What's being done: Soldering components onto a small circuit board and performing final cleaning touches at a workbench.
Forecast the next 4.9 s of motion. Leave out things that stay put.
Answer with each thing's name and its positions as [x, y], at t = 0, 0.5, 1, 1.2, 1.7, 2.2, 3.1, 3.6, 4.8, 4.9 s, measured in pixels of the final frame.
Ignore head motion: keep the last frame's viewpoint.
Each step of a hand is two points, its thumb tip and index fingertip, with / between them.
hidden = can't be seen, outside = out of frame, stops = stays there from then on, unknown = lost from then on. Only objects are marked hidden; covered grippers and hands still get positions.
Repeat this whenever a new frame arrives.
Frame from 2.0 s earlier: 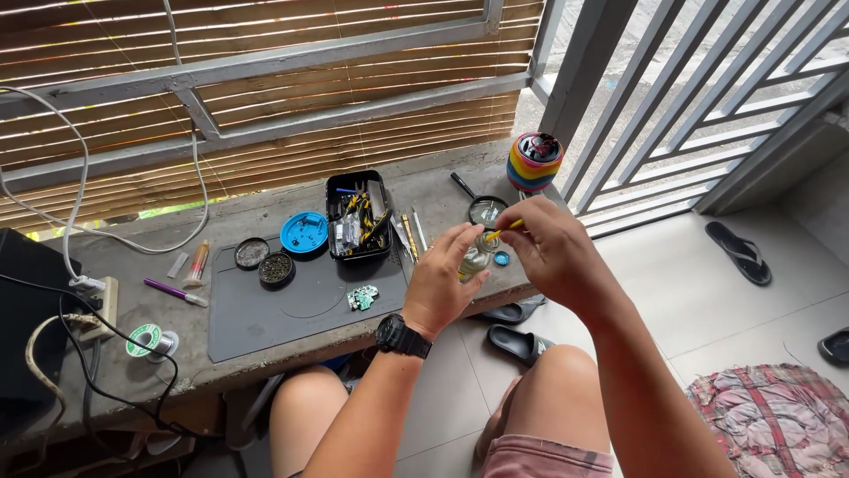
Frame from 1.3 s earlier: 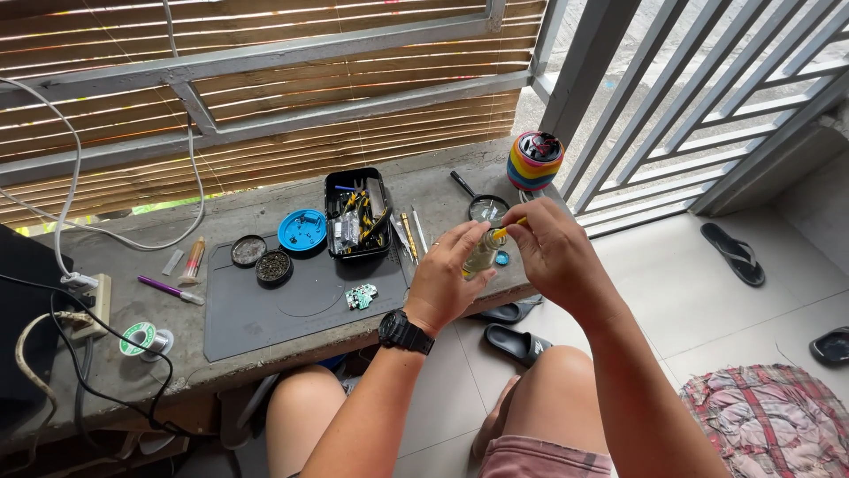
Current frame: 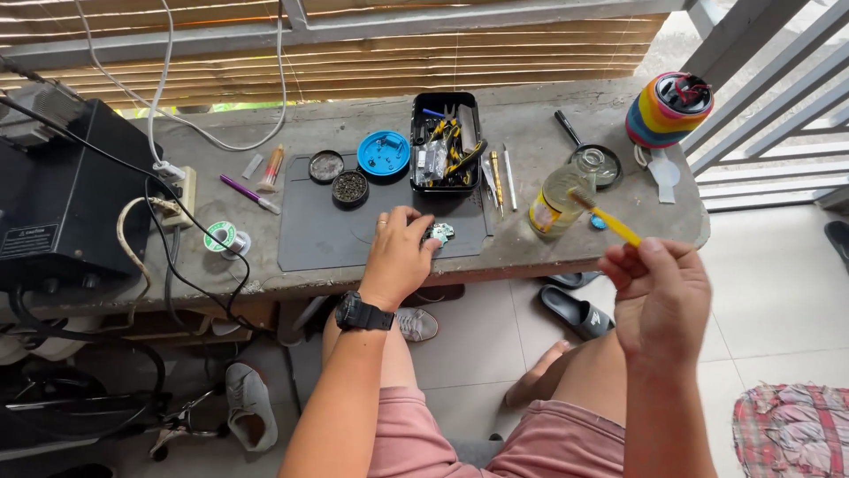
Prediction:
yellow toothbrush: [616, 224] [518, 246] [548, 295] [539, 283] [526, 273] [529, 280] [533, 279] [534, 281] [553, 287] [536, 273]
small green circuit board: [439, 235] [455, 242] [514, 252] [514, 252] [508, 246] [511, 249] stops
left hand: [433, 240]/[429, 217] [450, 237]/[458, 218] [509, 255]/[513, 235] [512, 254]/[516, 235] [501, 248]/[506, 228] [499, 250]/[505, 230] [501, 253]/[515, 234] [499, 254]/[511, 232] stops
right hand: [646, 242]/[649, 245] [541, 263]/[532, 249] [543, 319]/[540, 298] [547, 299]/[538, 288] [532, 295]/[535, 287] [535, 302]/[538, 296] [553, 292]/[553, 291] [551, 297]/[553, 296] [553, 295]/[555, 284] [543, 285]/[541, 273]

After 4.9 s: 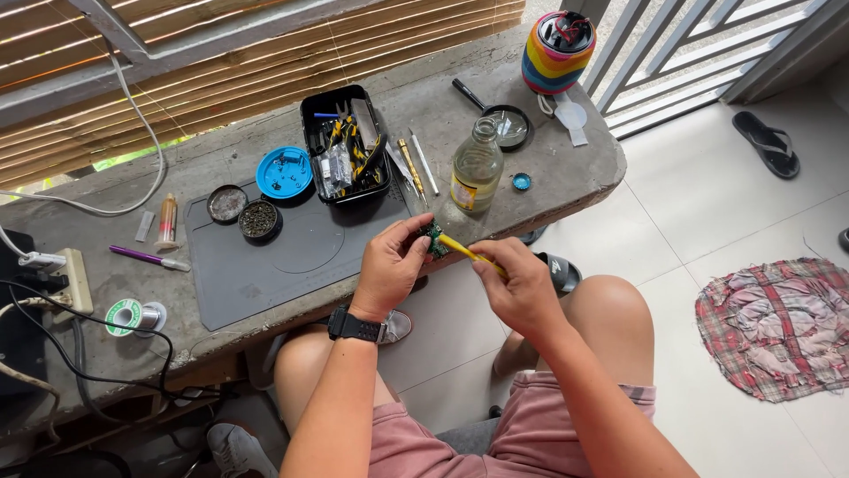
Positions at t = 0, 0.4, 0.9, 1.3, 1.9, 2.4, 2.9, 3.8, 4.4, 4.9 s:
yellow toothbrush: [467, 252] [456, 248] [459, 247] [466, 247] [459, 249] [504, 238] [473, 262] [458, 256] [468, 271] [467, 286]
small green circuit board: [434, 240] [433, 239] [434, 239] [433, 242] [433, 239] [439, 240] [434, 241] [430, 240] [443, 268] [443, 281]
left hand: [426, 237]/[429, 212] [427, 239]/[433, 217] [425, 237]/[432, 215] [426, 237]/[431, 215] [427, 238]/[433, 215] [431, 244]/[430, 220] [423, 242]/[422, 215] [423, 239]/[421, 213] [439, 271]/[436, 252] [441, 280]/[438, 260]
right hand: [477, 262]/[471, 251] [475, 255]/[467, 249] [480, 250]/[474, 246] [484, 248]/[482, 247] [480, 250]/[479, 250] [514, 252]/[505, 241] [482, 269]/[479, 263] [470, 266]/[470, 261] [481, 283]/[478, 277] [484, 294]/[483, 289]

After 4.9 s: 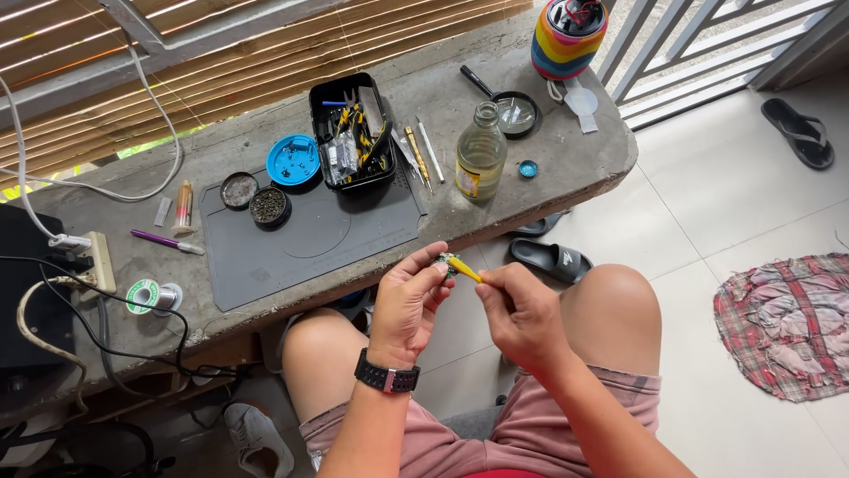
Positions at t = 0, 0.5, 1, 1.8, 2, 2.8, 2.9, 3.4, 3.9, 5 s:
small green circuit board: [446, 267] [440, 270] [440, 272] [437, 277] [437, 279] [441, 280] [441, 280] [442, 275] [417, 273] [439, 284]
left hand: [443, 266]/[441, 245] [442, 269]/[439, 246] [440, 273]/[438, 247] [437, 276]/[431, 249] [438, 278]/[431, 250] [439, 280]/[441, 258] [439, 280]/[440, 257] [440, 276]/[436, 253] [417, 275]/[410, 247] [435, 286]/[438, 254]
right hand: [484, 279]/[484, 274] [479, 285]/[475, 281] [478, 287]/[474, 287] [484, 293]/[479, 291] [483, 293]/[479, 291] [480, 290]/[475, 289] [479, 293]/[473, 291] [494, 277]/[489, 274] [497, 286]/[491, 284] [504, 280]/[497, 280]

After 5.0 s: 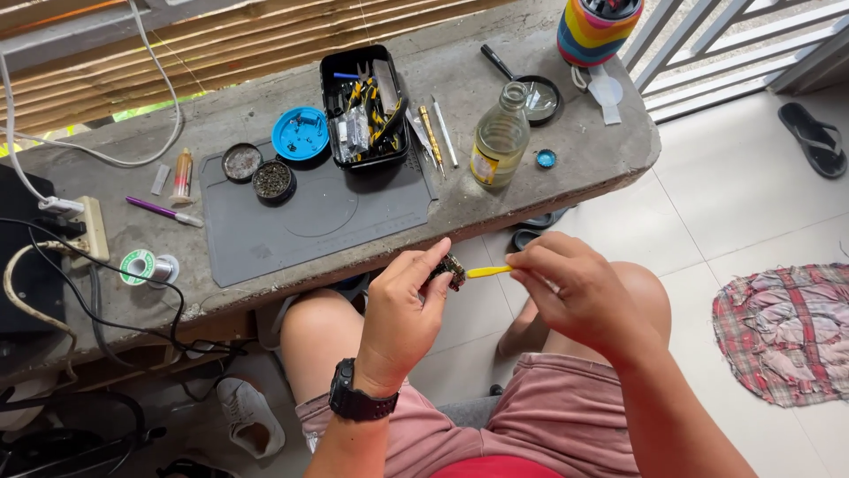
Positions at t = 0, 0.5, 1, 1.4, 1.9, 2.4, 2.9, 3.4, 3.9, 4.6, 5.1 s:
yellow toothbrush: [492, 271] [501, 260] [515, 281] [511, 298] [504, 278] [483, 289] [460, 288] [461, 290] [473, 282] [483, 289] [484, 298]
small green circuit board: [450, 272] [440, 275] [460, 284] [463, 316] [448, 323] [452, 311] [450, 303] [449, 304] [450, 304] [446, 304] [457, 310]
left hand: [445, 274]/[450, 241] [438, 278]/[438, 244] [460, 302]/[442, 262] [477, 339]/[450, 296] [469, 341]/[430, 313] [471, 328]/[437, 297] [469, 313]/[438, 301] [470, 314]/[436, 300] [468, 318]/[430, 295] [462, 327]/[435, 294] [464, 330]/[448, 299]
right hand: [517, 272]/[509, 271] [521, 262]/[511, 258] [478, 302]/[483, 271] [482, 318]/[475, 298] [518, 280]/[491, 274] [497, 291]/[483, 291] [479, 309]/[471, 301] [482, 305]/[473, 299] [494, 287]/[488, 284] [497, 282]/[491, 283] [493, 289]/[489, 291]

